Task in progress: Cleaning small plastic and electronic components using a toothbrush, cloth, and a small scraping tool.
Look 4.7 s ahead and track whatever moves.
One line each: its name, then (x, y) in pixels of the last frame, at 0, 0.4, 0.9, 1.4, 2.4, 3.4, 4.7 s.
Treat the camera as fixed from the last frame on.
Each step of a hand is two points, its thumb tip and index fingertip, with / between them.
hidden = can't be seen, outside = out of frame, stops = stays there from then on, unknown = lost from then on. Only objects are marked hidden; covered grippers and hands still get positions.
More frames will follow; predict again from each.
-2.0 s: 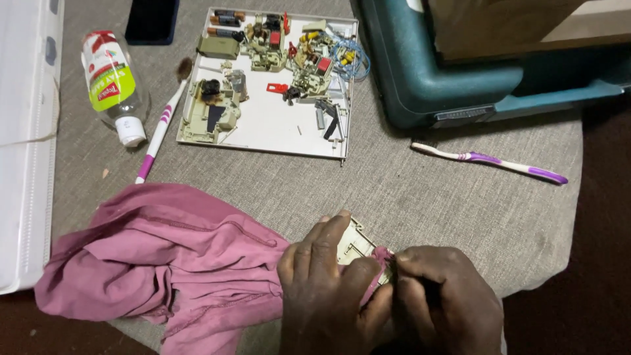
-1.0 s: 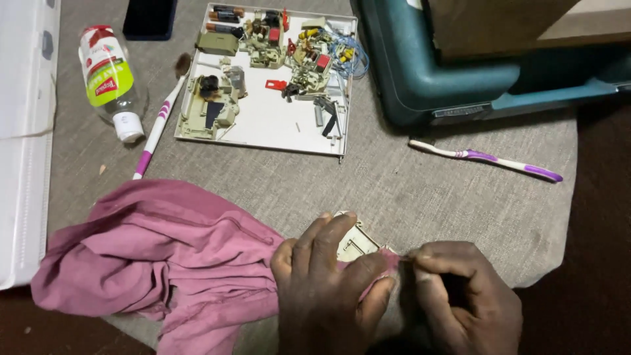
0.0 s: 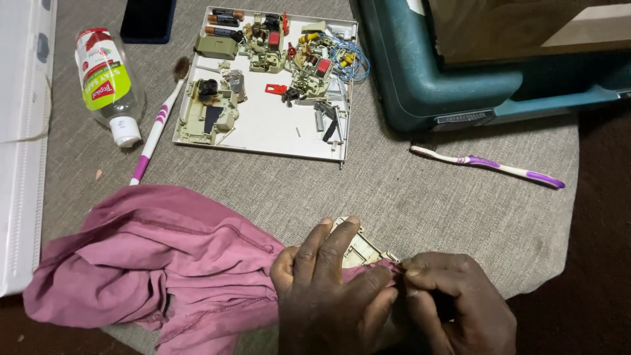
pink cloth: (170, 266) (168, 269) (167, 268) (166, 264) (176, 265) (192, 262) (192, 257)
cream plastic casing half: (363, 252) (361, 254) (361, 253) (363, 252) (368, 253) (387, 255) (386, 251)
thin metal scraping tool: (398, 268) (398, 271) (398, 271) (404, 267) (405, 268) (419, 276) (406, 247)
left hand: (392, 280)/(381, 278) (391, 276)/(379, 280) (391, 287)/(366, 259) (389, 283)/(378, 269) (385, 285)/(374, 280) (399, 257)/(392, 256) (399, 240)/(385, 240)
right hand: (411, 285)/(408, 278) (412, 290)/(405, 282) (409, 277)/(418, 297) (417, 288)/(417, 280) (414, 279)/(412, 284) (426, 289)/(430, 289) (418, 267)/(415, 256)

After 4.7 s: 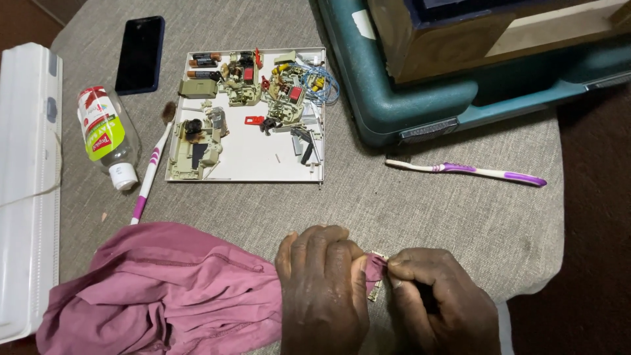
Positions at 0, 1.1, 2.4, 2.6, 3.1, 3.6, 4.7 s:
pink cloth: (170, 292) (166, 288) (171, 274) (170, 277) stops
thin metal scraping tool: (383, 260) (377, 259) (393, 274) (392, 265) (385, 263) (383, 257) (381, 259)
left hand: (363, 258)/(357, 256) (330, 262)/(347, 238) (358, 262)/(352, 249) (371, 264)/(359, 249) (365, 274)/(367, 275) (364, 274)/(367, 273) (372, 272)/(364, 279)
right hand: (396, 280)/(392, 269) (394, 285)/(389, 279) (398, 311)/(395, 290) (392, 282)/(393, 284) (394, 275)/(391, 272) (395, 269)/(389, 263) (381, 279)/(386, 269)

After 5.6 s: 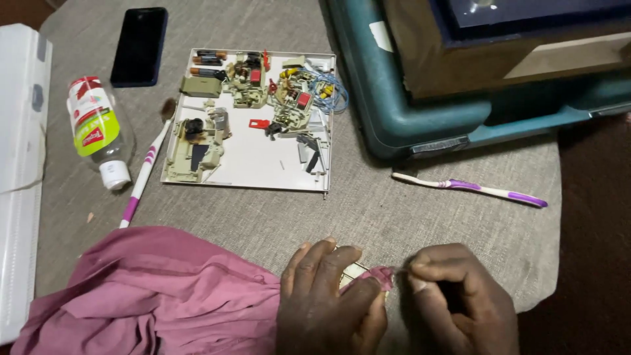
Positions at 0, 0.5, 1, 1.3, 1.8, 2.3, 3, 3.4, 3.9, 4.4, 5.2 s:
pink cloth: (163, 294) (161, 294) (166, 291) (162, 299) (161, 318) (173, 306) (185, 301) (177, 301) (172, 297) (170, 296) (175, 295)
thin metal scraping tool: (400, 271) (381, 275) (387, 274) (412, 274) (430, 275) (426, 299) (403, 285) (398, 283) (393, 282) stops
left hand: (377, 290)/(375, 286) (376, 286)/(372, 287) (380, 286)/(374, 286) (365, 284)/(368, 286) (332, 300)/(325, 285) (382, 311)/(389, 306) (398, 301)/(387, 292) (384, 301)/(381, 284) (385, 292)/(373, 305) stops
right hand: (417, 283)/(412, 278) (391, 298)/(389, 287) (393, 296)/(385, 285) (428, 285)/(430, 281) (445, 285)/(455, 288) (444, 309)/(447, 308) (416, 299)/(413, 292) (403, 298)/(404, 282) (407, 294)/(401, 292) stops

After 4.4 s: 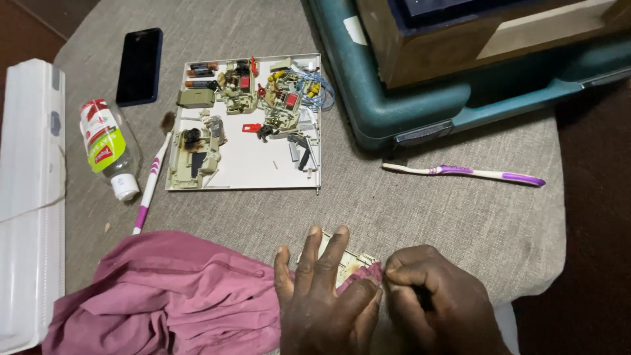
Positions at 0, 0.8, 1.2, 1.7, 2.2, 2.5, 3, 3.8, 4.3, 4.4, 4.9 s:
thin metal scraping tool: (383, 271) (384, 274) (385, 271) (381, 273) (391, 270) (384, 272) (385, 268) (387, 270) (411, 268) (419, 269) (385, 294)
left hand: (379, 286)/(367, 295) (379, 283)/(367, 293) (378, 285)/(367, 293) (379, 284)/(368, 293) (374, 291)/(375, 285) (380, 288)/(374, 286) (384, 288)/(375, 291) (382, 289)/(373, 293) (361, 316)/(358, 312) (336, 311)/(333, 313) (377, 301)/(369, 301)
right hand: (396, 286)/(392, 283) (396, 283)/(394, 282) (395, 285)/(394, 283) (394, 287)/(392, 284) (405, 285)/(405, 281) (394, 287)/(394, 284) (396, 284)/(396, 279) (400, 282)/(396, 278) (421, 281)/(429, 282) (425, 281)/(434, 282) (398, 305)/(402, 303)

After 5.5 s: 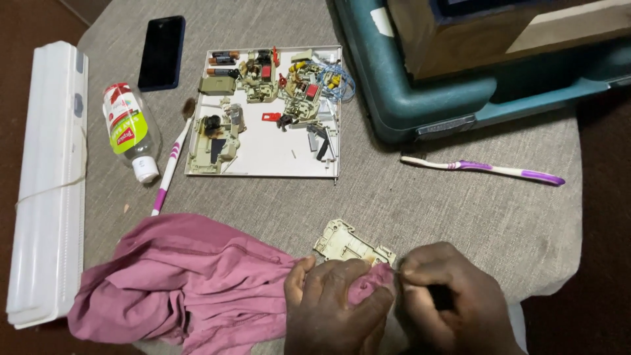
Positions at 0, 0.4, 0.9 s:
left hand: (390, 299)/(384, 296) (391, 296)/(386, 294) (381, 297)/(357, 299)
right hand: (410, 287)/(412, 281) (403, 288)/(404, 282) (401, 287)/(396, 286)

